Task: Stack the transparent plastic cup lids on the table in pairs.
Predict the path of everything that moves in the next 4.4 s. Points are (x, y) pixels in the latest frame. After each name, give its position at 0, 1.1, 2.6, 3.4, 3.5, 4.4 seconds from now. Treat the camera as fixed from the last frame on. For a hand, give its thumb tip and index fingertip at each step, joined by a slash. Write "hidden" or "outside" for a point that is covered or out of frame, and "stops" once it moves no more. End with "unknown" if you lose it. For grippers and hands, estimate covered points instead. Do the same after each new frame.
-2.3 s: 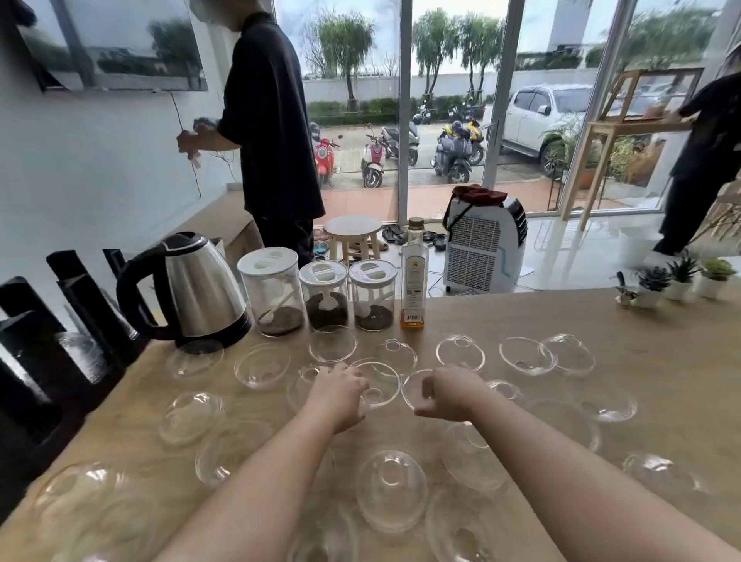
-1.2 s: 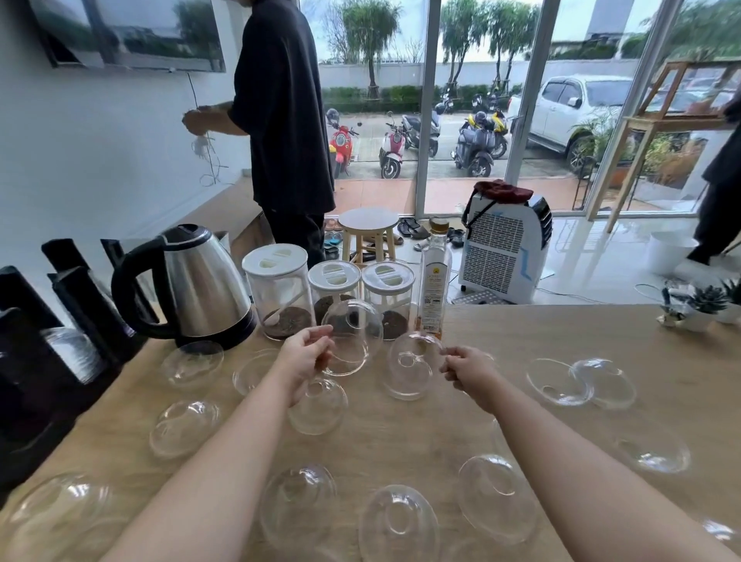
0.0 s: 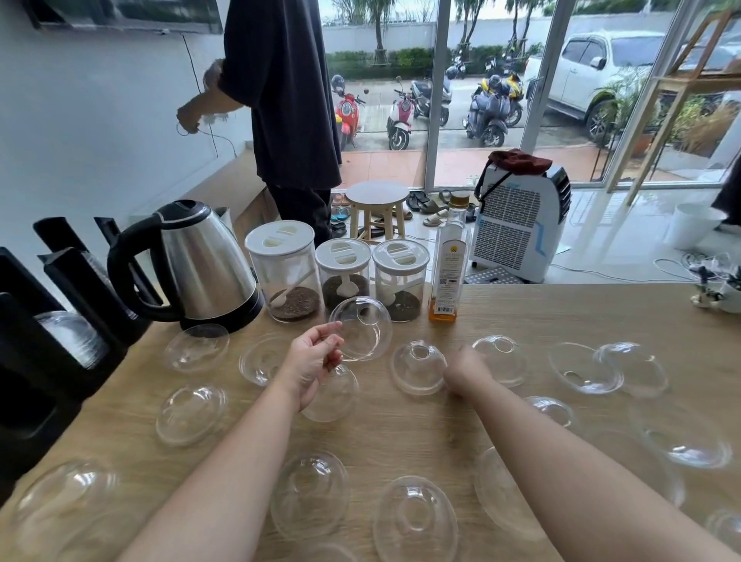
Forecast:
clear plastic dome lid: (360, 328) (425, 358) (424, 368) (424, 368) (424, 368) hidden
clear plastic dome lid: (350, 339) (350, 339) (358, 333) (355, 301) (349, 302) (363, 325)
clear plastic dome lid: (499, 360) (499, 360) (494, 360) (440, 325) (430, 337) (414, 363)
left hand: (339, 338)/(344, 327) (407, 351)/(396, 352) (374, 358)/(363, 338) (330, 305)/(332, 298) (324, 314)/(325, 304) (339, 333)/(340, 321)
right hand: (450, 366)/(461, 360) (442, 333)/(443, 348) (491, 346)/(504, 339) (439, 329)/(449, 320) (426, 338)/(435, 326) (414, 362)/(419, 341)

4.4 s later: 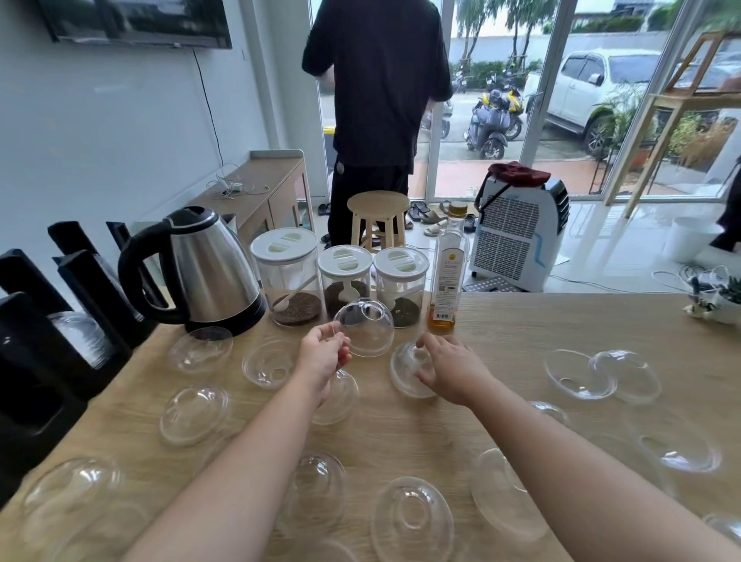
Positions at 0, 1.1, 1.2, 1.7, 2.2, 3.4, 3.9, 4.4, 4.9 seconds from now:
clear plastic dome lid: (364, 328) (415, 362) (414, 363) (411, 367) (411, 367) (411, 367) hidden hidden hidden
clear plastic dome lid: (270, 363) (270, 363) (270, 363) (270, 363) (276, 361) (328, 318) (341, 330) (368, 332) (413, 351)
clear plastic dome lid: (332, 396) (332, 396) (332, 396) (332, 396) (318, 397) (395, 332) (409, 361) (411, 363) hidden
left hand: (340, 336)/(342, 325) (388, 376)/(388, 357) (389, 379)/(388, 357) (358, 340)/(362, 334) (269, 382)/(276, 368) (298, 314)/(303, 307) (311, 337)/(315, 330) (341, 336)/(344, 330) (384, 354)/(387, 347)
right hand: (413, 365)/(418, 345) (433, 370)/(441, 349) (432, 375)/(441, 355) (424, 345)/(422, 326) (328, 385)/(325, 366) (390, 333)/(400, 326) (402, 359)/(411, 351) (414, 350)/(425, 327) (430, 368)/(440, 334)

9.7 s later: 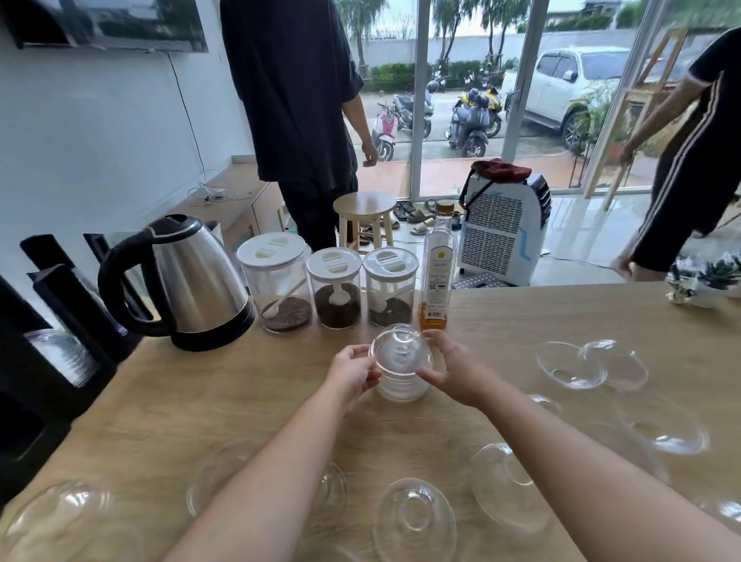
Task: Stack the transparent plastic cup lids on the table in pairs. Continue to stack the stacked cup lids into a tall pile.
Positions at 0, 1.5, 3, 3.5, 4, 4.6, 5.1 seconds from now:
clear plastic dome lid: (571, 364) (580, 365) (399, 350) (400, 355) (400, 355) hidden hidden
clear plastic dome lid: (615, 364) (621, 360) (465, 338) (460, 343) (427, 330) (392, 350) (396, 352)
left hand: (376, 360)/(375, 350) (551, 371)/(557, 369) (369, 354)/(371, 348) (367, 362)/(368, 356) (358, 337)/(357, 331) (377, 364)/(374, 334) (378, 365)/(374, 336)
right hand: (414, 370)/(422, 331) (621, 358)/(621, 352) (464, 336)/(478, 338) (458, 340)/(469, 343) (428, 328)/(438, 329) (386, 351)/(392, 326) (392, 371)/(400, 320)

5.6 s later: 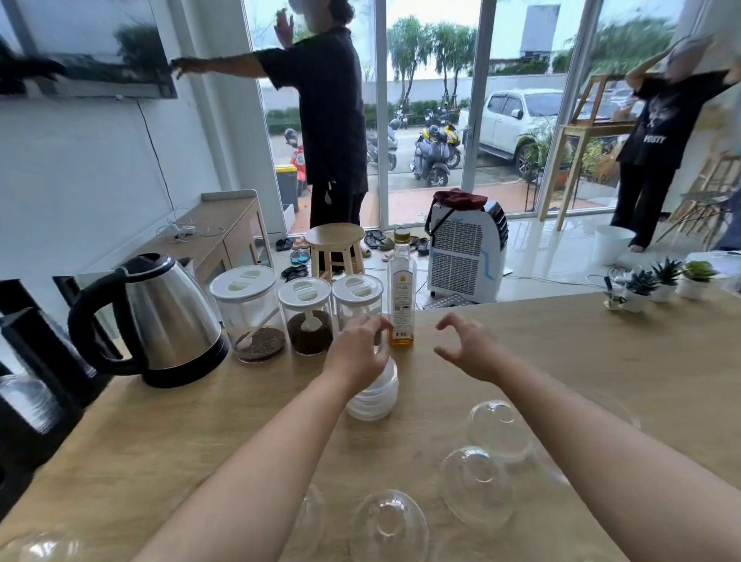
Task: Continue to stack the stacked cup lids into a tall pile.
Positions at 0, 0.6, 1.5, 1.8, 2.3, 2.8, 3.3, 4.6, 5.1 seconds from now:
clear plastic dome lid: (500, 430) (504, 431) (500, 382) (443, 331) (372, 360) (372, 372) (370, 372) hidden hidden
clear plastic dome lid: (607, 414) (600, 415) (591, 369) (517, 342) (456, 345) (445, 352) (380, 344) (374, 372) (374, 372)
left hand: (386, 342)/(392, 325) (503, 423)/(507, 401) (500, 387)/(492, 377) (449, 339)/(439, 331) (380, 355)/(368, 353) (382, 368)/(368, 345) (380, 381)/(358, 320) (411, 347)/(404, 327) (488, 470)/(477, 438)
right hand: (433, 349)/(438, 328) (596, 401)/(587, 399) (595, 367)/(590, 369) (535, 331)/(524, 334) (482, 327)/(468, 326) (470, 332)/(458, 334) (411, 336)/(402, 337) (447, 334)/(446, 340) (528, 435)/(543, 441)

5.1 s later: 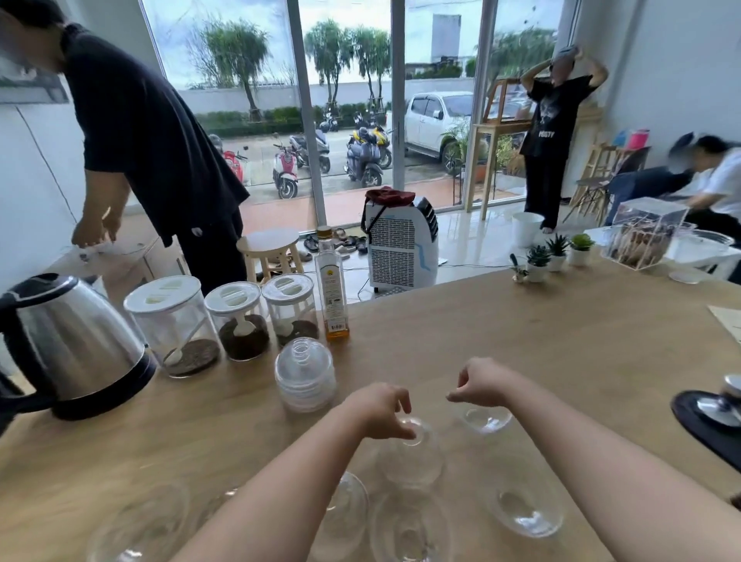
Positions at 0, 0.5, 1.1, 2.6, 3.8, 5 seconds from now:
clear plastic dome lid: (410, 450) (410, 442) (373, 348) (269, 333) (300, 354) (306, 361)
clear plastic dome lid: (479, 407) (468, 394) (431, 332) (304, 358) hidden hidden
left hand: (416, 432)/(407, 408) (404, 415)/(401, 402) (369, 336)/(358, 320) (256, 319)/(247, 328) (295, 329)/(278, 344) (503, 461)/(485, 447)
right hand: (447, 396)/(461, 399) (466, 405)/(468, 407) (442, 308)/(434, 309) (335, 333)/(335, 336) (326, 348)/(324, 344) (559, 428)/(578, 436)

